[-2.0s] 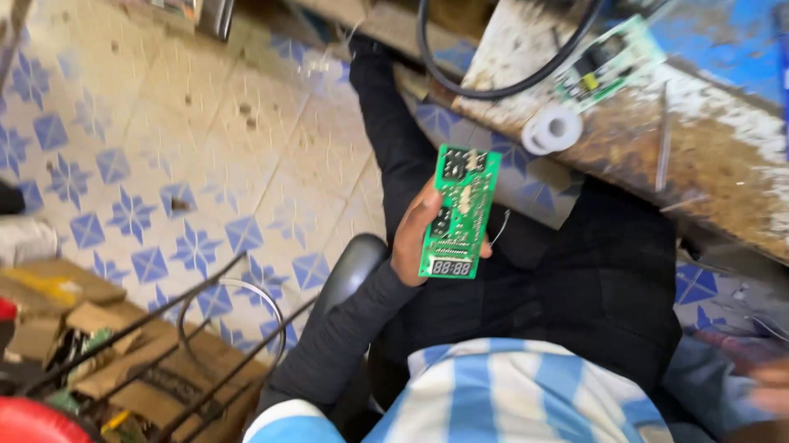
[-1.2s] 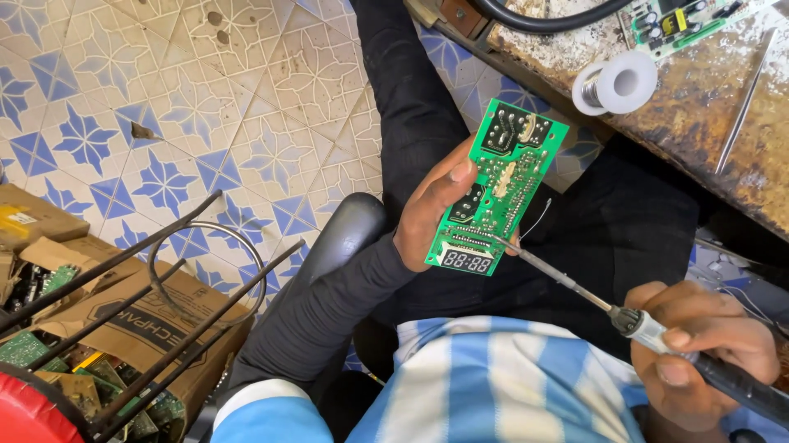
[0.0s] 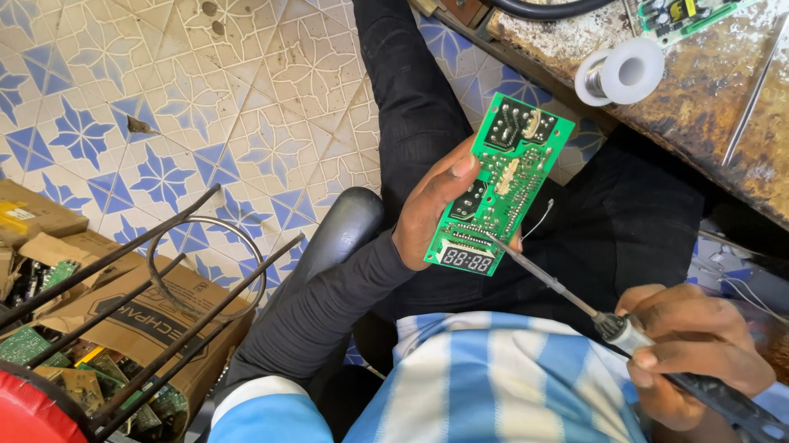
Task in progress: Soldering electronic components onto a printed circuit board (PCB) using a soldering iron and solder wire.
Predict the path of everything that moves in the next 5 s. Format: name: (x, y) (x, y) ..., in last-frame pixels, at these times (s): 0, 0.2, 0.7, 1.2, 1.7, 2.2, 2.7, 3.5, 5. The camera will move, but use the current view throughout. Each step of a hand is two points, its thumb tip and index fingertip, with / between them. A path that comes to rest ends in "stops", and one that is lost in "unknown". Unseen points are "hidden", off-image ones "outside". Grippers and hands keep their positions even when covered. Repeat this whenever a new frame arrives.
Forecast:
soldering iron: (620, 333) (619, 334) (618, 332) (619, 330) (620, 332) (625, 338) (677, 316) (659, 298) (669, 301)
left hand: (473, 160)/(529, 119) (476, 162)/(530, 118) (480, 164)/(531, 120) (482, 167)/(532, 124) (480, 167)/(524, 115) (480, 167)/(522, 120) (483, 170)/(526, 123) (490, 173)/(533, 129) (493, 176)/(535, 138)
right hand: (636, 360)/(637, 349) (639, 358)/(634, 351) (635, 354)/(636, 345) (639, 357)/(638, 344) (636, 358)/(637, 346) (643, 366)/(644, 350) (717, 344)/(711, 323) (705, 310)/(691, 291) (726, 314)/(699, 300)

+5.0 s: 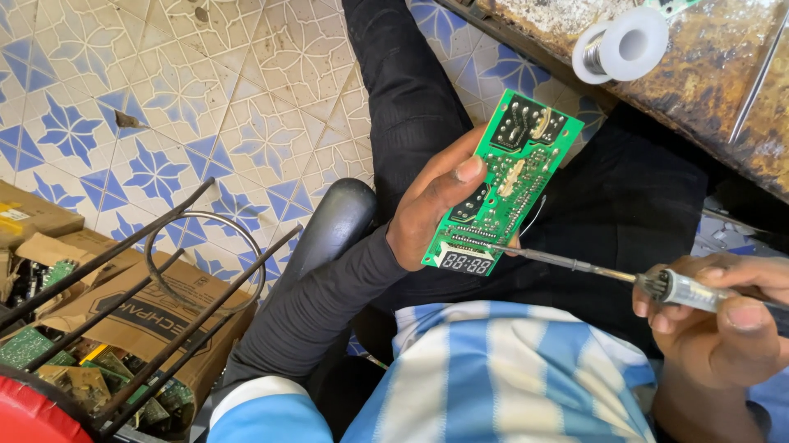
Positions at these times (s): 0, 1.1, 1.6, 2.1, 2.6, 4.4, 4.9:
soldering iron: (671, 288) (667, 270) (664, 269) (675, 264) (659, 256) (782, 345) (642, 337)
left hand: (482, 165)/(528, 121) (482, 167)/(529, 123) (481, 170)/(528, 125) (481, 171)/(528, 123) (484, 168)/(532, 126) (476, 168)/(528, 151) (484, 174)/(522, 116)
right hand: (730, 301)/(702, 286) (721, 273)/(687, 261) (716, 270)/(683, 257) (734, 266)/(695, 256) (710, 252)/(683, 249) outside/(761, 350) (663, 361)/(650, 347)

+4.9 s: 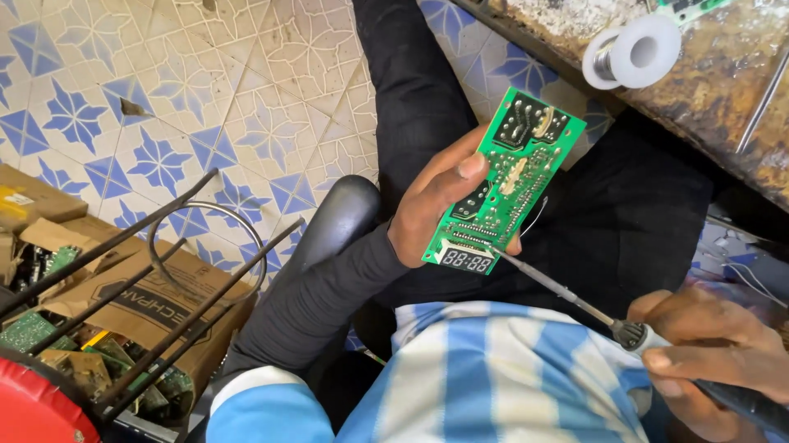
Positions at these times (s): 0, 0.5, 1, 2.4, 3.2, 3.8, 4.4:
green circuit board with digit display: (504, 181) (505, 183) (510, 183) (512, 181) (514, 188) stops
soldering iron: (642, 342) (645, 327) (667, 316) (668, 317) stops
left hand: (491, 173)/(531, 116) (488, 168)/(532, 125) (506, 196)/(536, 132) (494, 162)/(551, 144) (499, 169)/(554, 144) (499, 166)/(553, 142) (505, 169)/(556, 147)
right hand: (662, 367)/(650, 352) (670, 356)/(655, 335) (705, 336)/(672, 320) (720, 342)/(683, 305) (729, 351)/(688, 316) (720, 340)/(686, 301) (725, 343)/(689, 314)

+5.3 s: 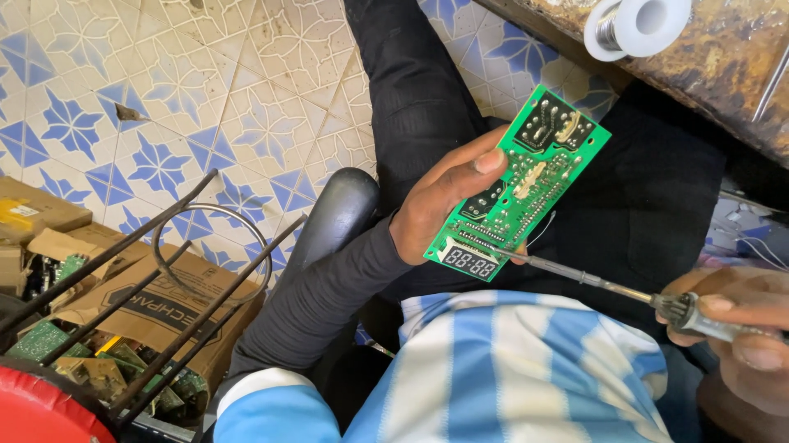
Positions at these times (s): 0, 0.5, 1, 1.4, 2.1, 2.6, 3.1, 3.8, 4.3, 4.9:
soldering iron: (689, 315) (700, 312) (690, 337) (642, 354) (614, 356) (620, 357) (656, 341) (676, 331) (684, 300) (686, 338)
left hand: (504, 164)/(555, 133) (516, 176)/(559, 128) (512, 165)/(562, 131) (530, 233)/(521, 143) (494, 150)/(543, 113) (495, 158)/(538, 112) (496, 171)/(539, 118) (519, 200)/(546, 130) (507, 166)/(554, 121) (504, 173)/(553, 135)
right hand: (712, 316)/(673, 296) (706, 322)/(679, 310) (733, 375)/(709, 356) (659, 386)/(649, 376) (620, 392)/(612, 373) (626, 394)/(619, 377) (685, 383)/(665, 358) (716, 370)/(695, 344) (730, 324)/(705, 299) (720, 378)/(703, 363)

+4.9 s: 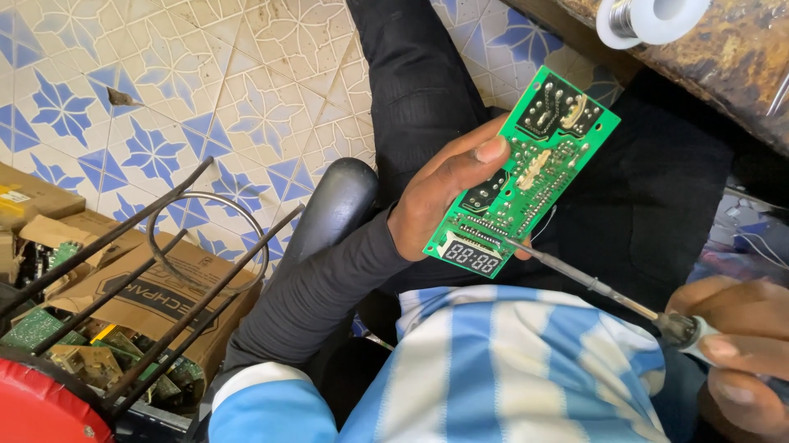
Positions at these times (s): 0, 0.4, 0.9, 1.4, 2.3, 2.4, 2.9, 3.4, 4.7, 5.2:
soldering iron: (689, 335) (636, 355) (623, 353) (637, 352) (690, 314) (690, 310) (698, 308) (682, 328) (679, 303) (682, 283)
left hand: (509, 164)/(561, 124) (535, 243)/(501, 141) (528, 238)/(510, 127) (515, 215)/(521, 124) (509, 151)/(557, 103) (508, 148)/(559, 104) (508, 148)/(555, 102) (517, 168)/(560, 116) (511, 152)/(569, 119) (511, 144)/(570, 119)
right hand: (722, 375)/(706, 361) (639, 395)/(633, 376) (630, 392)/(623, 374) (649, 390)/(643, 370) (727, 300)/(677, 318) (718, 315)/(689, 302) (717, 315)/(683, 296) (719, 363)/(699, 333) (737, 326)/(691, 290) (749, 297)/(702, 267)

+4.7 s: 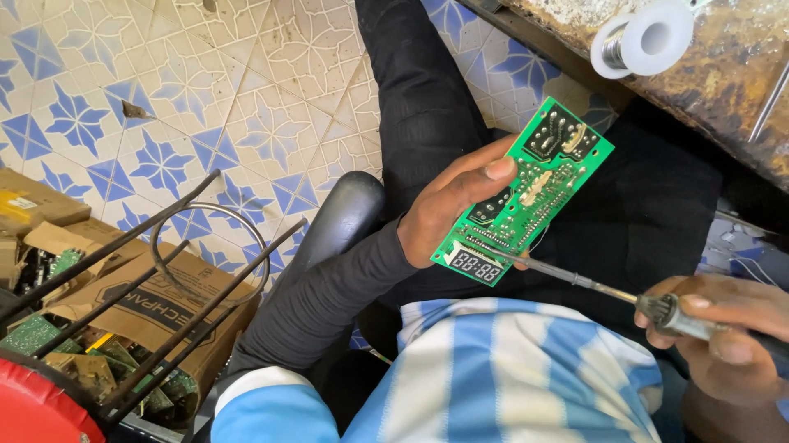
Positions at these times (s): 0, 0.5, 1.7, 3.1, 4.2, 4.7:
green circuit board with digit display: (523, 192) (524, 188) (527, 191) (527, 191) (526, 195) (509, 204)
soldering iron: (671, 316) (674, 298) (665, 301) (697, 311) (771, 297) hidden
left hand: (513, 168)/(566, 141) (513, 161)/(567, 141) (518, 170)/(569, 144) (517, 168)/(566, 144) (522, 178)/(570, 146) (501, 166)/(556, 156)
right hand: (725, 339)/(682, 304) (736, 312)/(692, 283) (720, 319)/(672, 295) (763, 341)/(717, 295) (757, 331)/(764, 342) unknown

